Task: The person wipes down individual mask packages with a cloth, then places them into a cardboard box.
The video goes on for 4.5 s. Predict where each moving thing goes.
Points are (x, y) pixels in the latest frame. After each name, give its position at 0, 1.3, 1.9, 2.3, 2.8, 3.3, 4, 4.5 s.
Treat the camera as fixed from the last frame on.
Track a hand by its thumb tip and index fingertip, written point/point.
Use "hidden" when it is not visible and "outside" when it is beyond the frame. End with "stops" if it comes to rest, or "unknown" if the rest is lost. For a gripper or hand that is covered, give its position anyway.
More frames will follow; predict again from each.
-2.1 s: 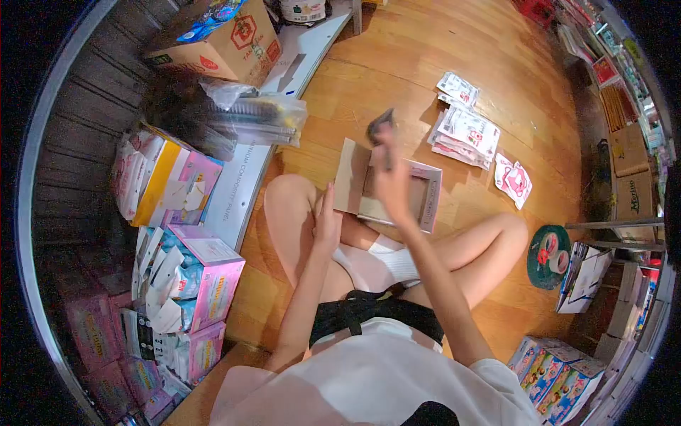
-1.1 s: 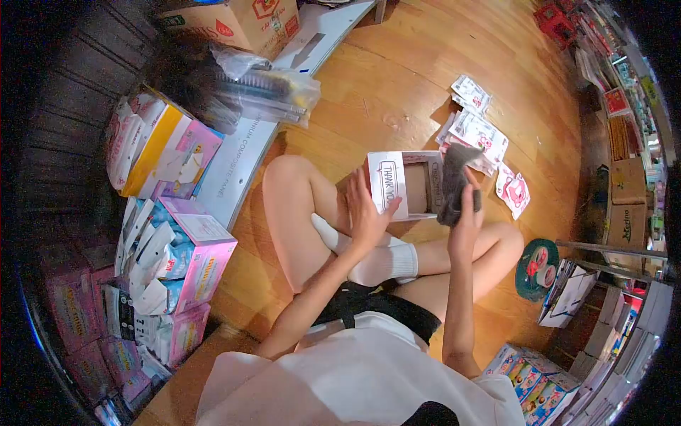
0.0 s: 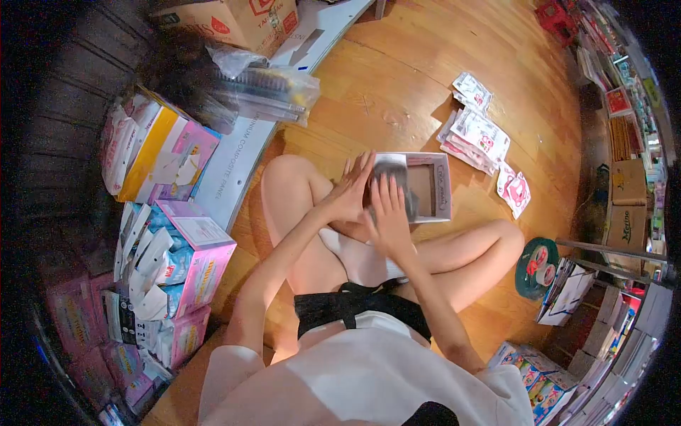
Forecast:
pink and white cardboard box: (413, 187) (415, 179) (398, 169) (392, 168) (396, 170) (427, 175) (406, 212) (398, 189)
gray cloth: (390, 189) (419, 231) (423, 241) (420, 236) (420, 236) (468, 190) (451, 174) (431, 170)
left hand: (376, 212)/(371, 152) (393, 229)/(400, 182) (400, 215)/(388, 197) (375, 206)/(366, 197) (396, 213)/(391, 202) (415, 175)/(423, 181) (405, 224)/(411, 226) (389, 226)/(392, 218)
right hand: (364, 212)/(377, 181) (423, 246)/(421, 231) (430, 238)/(435, 219) (406, 210)/(412, 202) (411, 211)/(411, 203) (489, 206)/(475, 177) (425, 202)/(439, 154) (417, 197)/(426, 172)

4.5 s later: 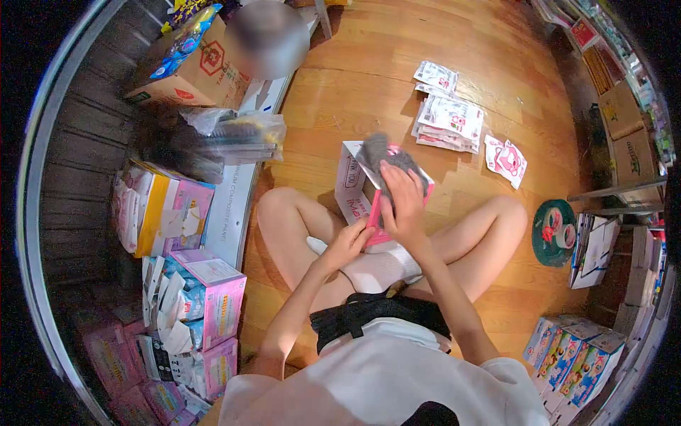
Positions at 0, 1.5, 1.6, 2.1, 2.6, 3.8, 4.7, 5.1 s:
pink and white cardboard box: (372, 194) (361, 170) (368, 170) (375, 186) (379, 207) (389, 232) (327, 218) (337, 213)
gray cloth: (389, 167) (405, 142) (418, 143) (408, 186) (427, 185) (432, 206) (377, 245) (430, 201)
left hand: (372, 230)/(375, 222) (355, 192)/(364, 184) (361, 200)/(375, 192) (372, 203)/(369, 185) (397, 236)/(390, 208) (389, 267)/(390, 259) (274, 234)/(285, 215) (284, 228)/(289, 206)
right hand: (384, 196)/(384, 170) (397, 163)/(406, 131) (404, 183)/(415, 154) (409, 228)/(401, 197) (388, 207)/(392, 169) (366, 186)/(357, 166) (379, 277)/(362, 247) (428, 216)/(420, 185)

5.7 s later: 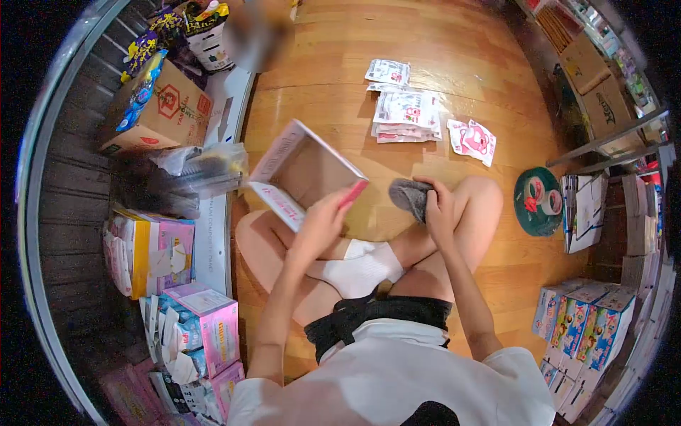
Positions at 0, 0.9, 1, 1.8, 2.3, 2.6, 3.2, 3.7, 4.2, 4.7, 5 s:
pink and white cardboard box: (306, 177) (343, 186) stops
gray cloth: (410, 198) (354, 219) (354, 219) (407, 201) (300, 229) (289, 242) (306, 239) (308, 253) (362, 270) (329, 230) (318, 244)
white mask package with pink bear: (406, 109) (395, 124) (353, 170) (284, 242) (308, 228) (306, 230) (293, 243) (295, 242) (324, 243) (326, 229) (311, 229)
left hand: (349, 205)/(352, 190) (318, 265)/(263, 242) (341, 256)/(284, 217) (272, 242)/(281, 228) (279, 241)/(312, 215) (268, 245)/(300, 218) (269, 244)/(289, 224) (270, 258)/(292, 227) (305, 241)/(311, 228) (290, 247)/(323, 219) (283, 246)/(310, 224)
right hand: (427, 189)/(418, 178) (404, 125)/(406, 124) (364, 175)/(366, 171) (413, 191)/(408, 182) (311, 257)/(293, 230) (298, 273)/(285, 247) (318, 254)/(307, 220) (308, 269)/(310, 214) (348, 255)/(345, 245) (309, 278)/(298, 232) (306, 290)/(296, 248)

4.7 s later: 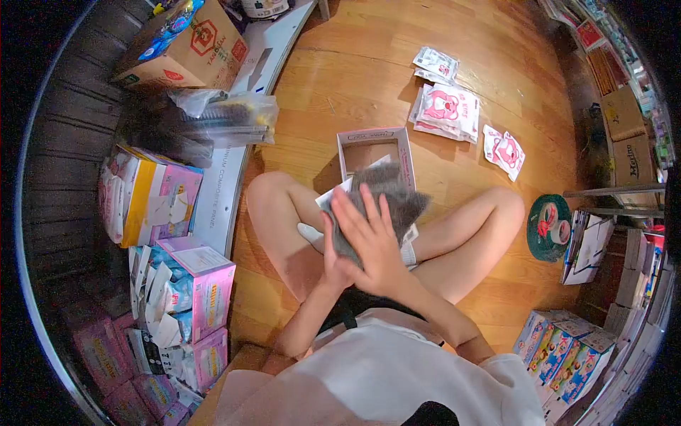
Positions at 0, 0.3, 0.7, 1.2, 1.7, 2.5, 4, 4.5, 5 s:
gray cloth: (381, 211) (359, 223) (357, 205) (392, 266) (409, 259) (432, 256) (481, 138) (504, 145) (540, 166)
white mask package with pink bear: (363, 208) (340, 204) (342, 246) (340, 212) (371, 214) (393, 140) (376, 134) (379, 135) (384, 141)
white mask package with pink bear: (448, 108) (448, 108) (448, 108) (448, 108) (448, 108) (448, 108) (448, 105) (472, 125) (502, 145)
left hand: (320, 220)/(360, 195) (308, 216)/(342, 198) (322, 241)/(351, 218) (289, 227)/(304, 201) (349, 206)/(347, 197) (364, 138)/(370, 131) (365, 133)/(361, 108) (355, 140)/(356, 124) (376, 150)/(379, 135)
right hand: (337, 257)/(335, 205) (327, 270)/(326, 221) (355, 228)/(359, 190) (381, 244)/(386, 228) (400, 274)/(399, 263) (423, 255)/(427, 247) (481, 119)/(486, 121) (503, 127)/(505, 125) (536, 145)/(536, 143)

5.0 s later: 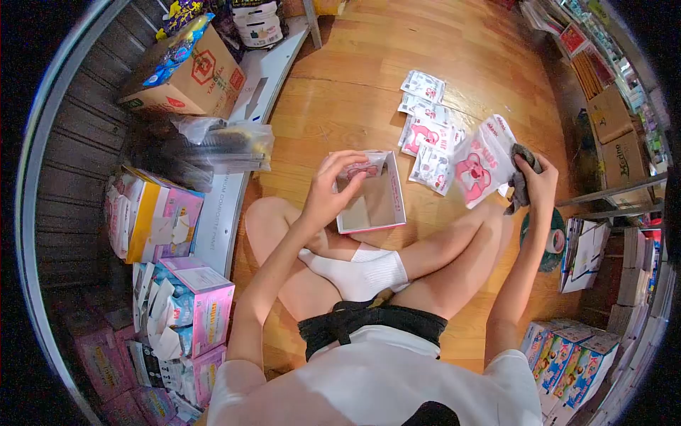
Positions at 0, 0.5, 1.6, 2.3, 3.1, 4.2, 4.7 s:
gray cloth: (522, 178) (517, 211) (368, 198) (374, 199) (343, 207) (368, 198) (330, 222)
white mask package with pink bear: (361, 167) (347, 164) stops
white mask package with pink bear: (484, 162) (493, 158) (350, 216) (351, 216) (338, 239) (346, 241) (323, 219)
left hand: (362, 175)/(363, 161) (367, 199)/(362, 166) (321, 235)/(352, 213) (306, 245)/(355, 216) (327, 260)/(341, 228) (326, 233)/(344, 207) (297, 237)/(322, 211)
right hand: (517, 158)/(518, 156) (510, 192)/(512, 186) (354, 222)/(365, 179) (361, 216)/(381, 176) (336, 241)/(341, 199) (360, 234)/(359, 206) (323, 276)/(324, 221)

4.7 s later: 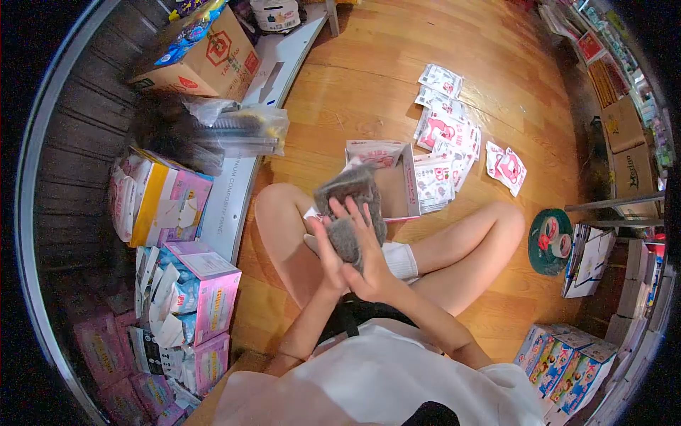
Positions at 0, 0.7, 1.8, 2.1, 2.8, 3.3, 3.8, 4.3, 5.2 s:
gray cloth: (350, 211) (376, 211) (432, 259) (422, 187) (407, 156) (445, 173) (455, 203) (456, 212) (390, 178)
white mask package with pink bear: (340, 208) (337, 205) (388, 255) (388, 184) (377, 165) stops
white mask package with pink bear: (434, 181) (434, 181) (434, 181) (434, 181) (434, 181) (434, 181) (437, 182) (441, 168) (358, 224)
left hand: (314, 225)/(339, 199) (289, 220)/(313, 191) (376, 248)/(384, 232) (364, 173)/(372, 162) (359, 160)/(360, 149) (368, 160)/(366, 135) (356, 213)/(346, 193) (386, 220)/(378, 193) (335, 221)/(373, 204)
right hand: (340, 268)/(343, 210) (373, 221)/(372, 198) (417, 252)/(410, 238) (409, 176)/(404, 165) (401, 154)/(402, 150) (435, 147)/(445, 138) (443, 189)/(460, 175) (448, 211)/(451, 198) (378, 225)/(388, 183)

